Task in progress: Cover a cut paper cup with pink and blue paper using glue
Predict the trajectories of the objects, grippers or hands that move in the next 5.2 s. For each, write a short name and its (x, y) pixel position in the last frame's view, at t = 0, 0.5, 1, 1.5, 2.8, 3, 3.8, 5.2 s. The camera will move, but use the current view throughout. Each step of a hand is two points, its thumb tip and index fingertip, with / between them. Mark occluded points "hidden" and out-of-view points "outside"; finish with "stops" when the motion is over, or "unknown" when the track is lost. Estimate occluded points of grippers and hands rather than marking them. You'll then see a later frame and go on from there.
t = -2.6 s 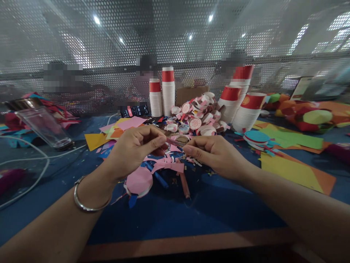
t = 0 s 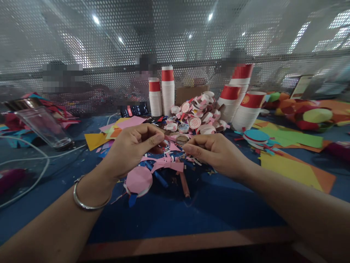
small pink paper piece: (168, 138) (169, 138) (169, 139) (169, 138) (169, 138) (169, 138) (163, 138) (168, 145)
left hand: (165, 136)/(165, 139) (167, 137)/(166, 141) (167, 138)/(166, 141) (165, 136)/(164, 140) (167, 137)/(165, 140) (167, 136)/(165, 139) (162, 132)/(156, 136) (169, 140)/(168, 143)

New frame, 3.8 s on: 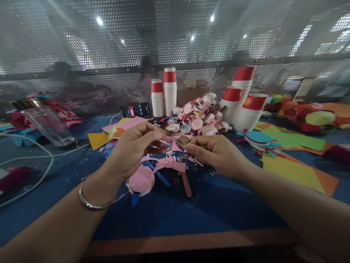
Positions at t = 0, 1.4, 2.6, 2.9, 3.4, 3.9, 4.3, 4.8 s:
small metal scissors: (180, 143) (182, 142) (182, 142) (182, 143) (180, 145) (184, 137) (189, 143) (191, 140)
small pink paper piece: (166, 138) (171, 145) (171, 145) (172, 145) (173, 148) (174, 147) (180, 155) (185, 159)
left hand: (165, 132)/(160, 136) (172, 140)/(171, 143) (170, 142)/(170, 143) (171, 144)/(172, 145) (176, 149)/(175, 151) (178, 146)/(177, 149) (185, 160)/(186, 164) (159, 157)/(162, 158)
right hand: (183, 147)/(194, 159) (186, 140)/(190, 159) (186, 141)/(190, 161) (185, 142)/(189, 161) (184, 143)/(191, 163) (188, 136)/(191, 153) (179, 155)/(184, 155) (181, 150)/(186, 152)

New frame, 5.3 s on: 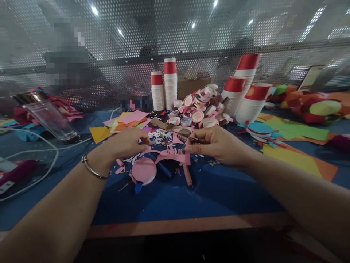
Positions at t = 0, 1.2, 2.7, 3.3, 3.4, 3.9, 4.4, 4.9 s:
small metal scissors: (192, 138) (189, 145) (192, 143) (193, 134) (193, 133) (188, 128) stops
wide pink paper cutout: (173, 156) (175, 150) (168, 136) (184, 140) (180, 136) (168, 125) (166, 124) (170, 126)
left hand: (148, 147)/(150, 147) (162, 146)/(164, 149) (165, 124)/(161, 125) (181, 129)/(174, 129) (187, 136)/(179, 134) (172, 126)/(170, 127) (170, 125)/(171, 126) (174, 128)/(180, 128)
right hand: (181, 149)/(189, 153) (186, 154)/(191, 156) (188, 150)/(189, 151) (182, 142)/(188, 147) (182, 141)/(188, 146) (188, 129)/(194, 141) (185, 134)/(195, 144) (183, 136)/(199, 147)

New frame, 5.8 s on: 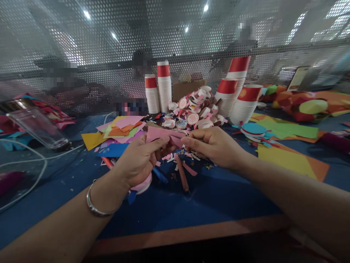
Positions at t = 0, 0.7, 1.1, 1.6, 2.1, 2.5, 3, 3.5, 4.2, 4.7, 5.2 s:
wide pink paper cutout: (164, 136) (166, 138) (164, 135) (171, 141) (173, 140) (175, 140) (176, 143) (179, 147) (173, 141) (160, 131) (161, 131)
left hand: (171, 137)/(174, 135) (173, 139)/(177, 139) (168, 136)/(174, 136) (178, 140)/(181, 140) (173, 137)/(177, 137) (174, 139)/(175, 140) (178, 141)/(177, 142) (181, 143)/(176, 147) (172, 139)/(170, 141) (156, 127)/(155, 130) (159, 129)/(155, 131)
right hand: (179, 140)/(198, 153) (178, 141)/(191, 155) (179, 141)/(193, 153) (178, 142)/(192, 155) (178, 140)/(196, 154) (179, 139)/(198, 153) (178, 142)/(194, 154) stops

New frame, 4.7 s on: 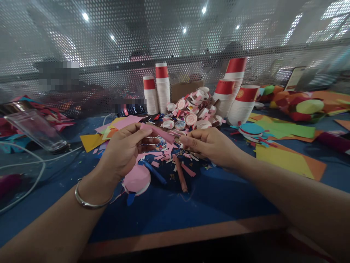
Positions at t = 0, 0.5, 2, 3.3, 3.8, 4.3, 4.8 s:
small metal scissors: (178, 135) (179, 136) (178, 141) (176, 141) (176, 139) (185, 149) (184, 153)
wide pink paper cutout: (159, 132) (159, 132) (162, 136) (155, 133) (151, 139) (161, 157) (161, 157)
left hand: (154, 129)/(153, 132) (158, 130)/(153, 132) (165, 134)/(160, 136) (158, 131)/(156, 132) (158, 143)/(158, 136) unknown
right hand: (178, 138)/(189, 153) (175, 141)/(191, 154) (174, 144)/(187, 156) (174, 146)/(188, 156) (175, 145)/(187, 154) (173, 154)/(189, 158) (174, 160)/(178, 159)

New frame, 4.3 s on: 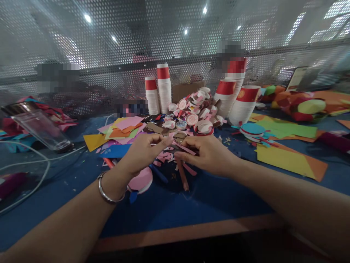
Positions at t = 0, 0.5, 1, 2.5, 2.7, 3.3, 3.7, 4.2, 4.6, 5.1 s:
small metal scissors: (186, 148) (185, 153) (185, 146) (190, 137) (191, 136) (191, 134) (192, 133) (192, 131) (192, 133) (187, 135)
narrow pink paper strip: hidden (175, 146) (160, 134) (181, 147) (181, 147) (177, 143) (181, 146) (180, 142) (181, 146) (175, 144)
right hand: (174, 153)/(190, 157) (176, 159)/(180, 158) (185, 153)/(185, 150) (176, 152)/(183, 145) (176, 149)/(183, 145) (178, 147)/(185, 143) (178, 147)/(186, 143) (180, 145)/(187, 141) (179, 147)/(187, 143) (175, 147)/(176, 146)

